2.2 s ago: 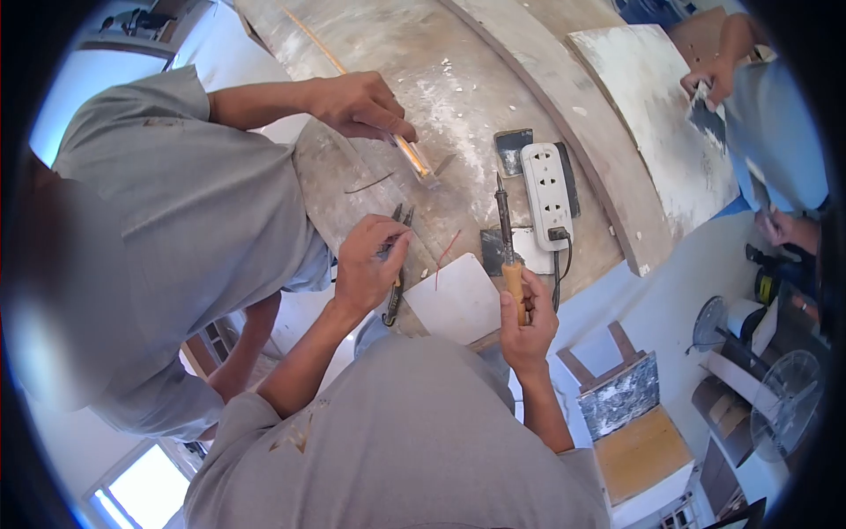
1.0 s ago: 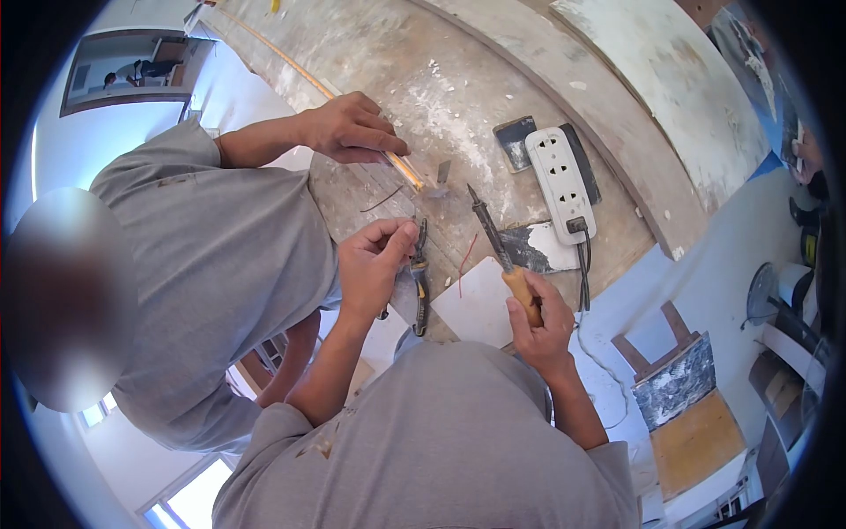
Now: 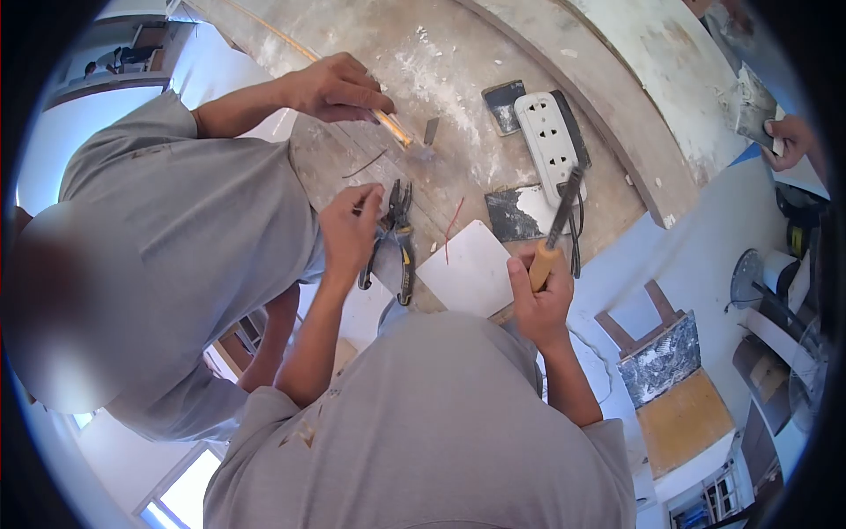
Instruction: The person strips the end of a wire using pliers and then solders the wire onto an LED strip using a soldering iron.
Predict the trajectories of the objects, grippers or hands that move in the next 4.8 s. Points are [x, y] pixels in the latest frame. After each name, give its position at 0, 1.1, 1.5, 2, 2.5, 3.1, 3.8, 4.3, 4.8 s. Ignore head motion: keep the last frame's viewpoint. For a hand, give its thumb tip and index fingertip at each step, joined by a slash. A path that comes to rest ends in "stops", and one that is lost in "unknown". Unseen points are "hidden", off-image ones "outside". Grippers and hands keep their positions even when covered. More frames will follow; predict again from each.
soldering iron with wooden handle: [553, 238] [500, 203] [503, 230] [520, 281] [465, 274] [481, 233] [485, 206] [459, 137] [461, 128]
short red wire: [451, 226] [457, 234] [457, 269] [452, 298] [429, 279] [431, 271] [416, 196] [377, 122] [392, 109]
thin silver solder wire: [370, 186] [350, 196] stops
left hand: [383, 193]/[376, 187] [441, 265]/[444, 261] [435, 295]/[435, 289] [397, 304]/[407, 291] [402, 323]/[414, 315] [408, 317]/[415, 309] [401, 208]/[405, 202] [367, 135]/[360, 115] [367, 124]/[376, 107]
right hand: [511, 261]/[522, 250] [448, 250]/[450, 243] [444, 269]/[443, 271] [447, 299]/[451, 295] [407, 308]/[411, 293] [426, 278]/[425, 268] [488, 242]/[493, 222] [416, 171]/[439, 154] [410, 154]/[423, 141]

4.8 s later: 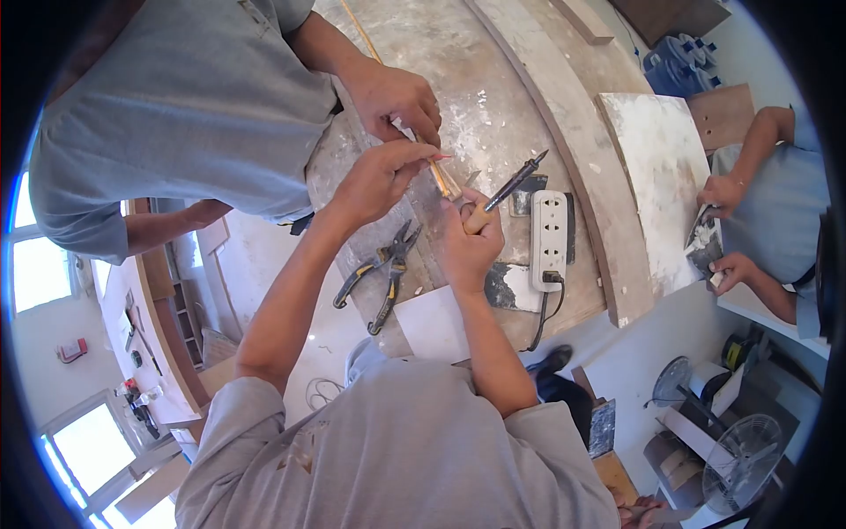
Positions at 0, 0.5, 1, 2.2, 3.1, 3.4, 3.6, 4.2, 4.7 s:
soldering iron with wooden handle: [494, 201] [492, 207] [490, 208] [501, 273] [484, 269] stops
short red wire: [439, 157] [443, 164] [446, 173] [445, 259] [448, 249] stops
left hand: [424, 165]/[438, 154] [419, 166]/[439, 157] [420, 177]/[441, 165] [448, 249]/[452, 262] [451, 231]/[451, 250] stops
right hand: [443, 205]/[458, 199] [444, 213]/[457, 205] [441, 214]/[456, 206] [492, 311]/[511, 277] [486, 303]/[501, 282] [488, 301]/[501, 280] stops

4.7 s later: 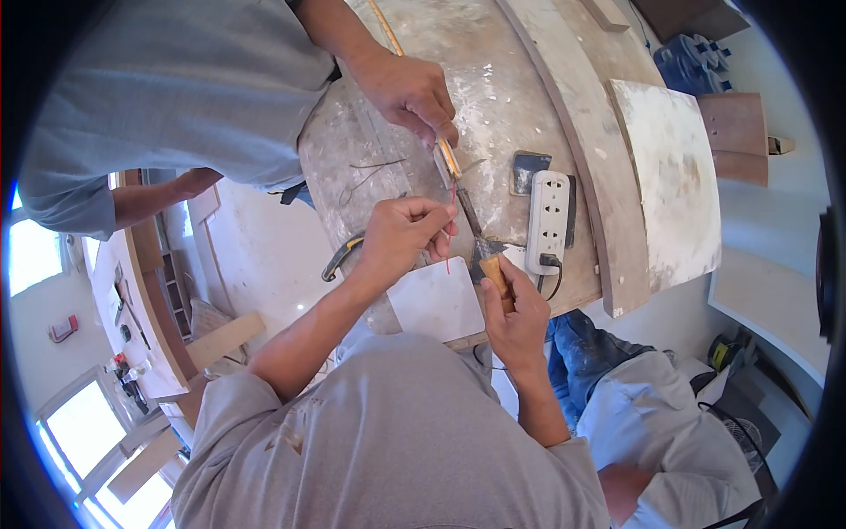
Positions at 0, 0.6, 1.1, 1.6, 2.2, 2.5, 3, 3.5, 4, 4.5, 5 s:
soldering iron with wooden handle: [482, 246] [484, 248] [492, 245] [497, 246] stops
right hand: [488, 283]/[502, 259] [492, 285]/[507, 259] [501, 287]/[514, 258] [509, 284]/[518, 256] [512, 283]/[520, 256] [514, 283]/[520, 255] [511, 284]/[520, 256] [511, 285]/[519, 256] [508, 290]/[519, 254] [513, 288]/[519, 254] [520, 288]/[519, 253]

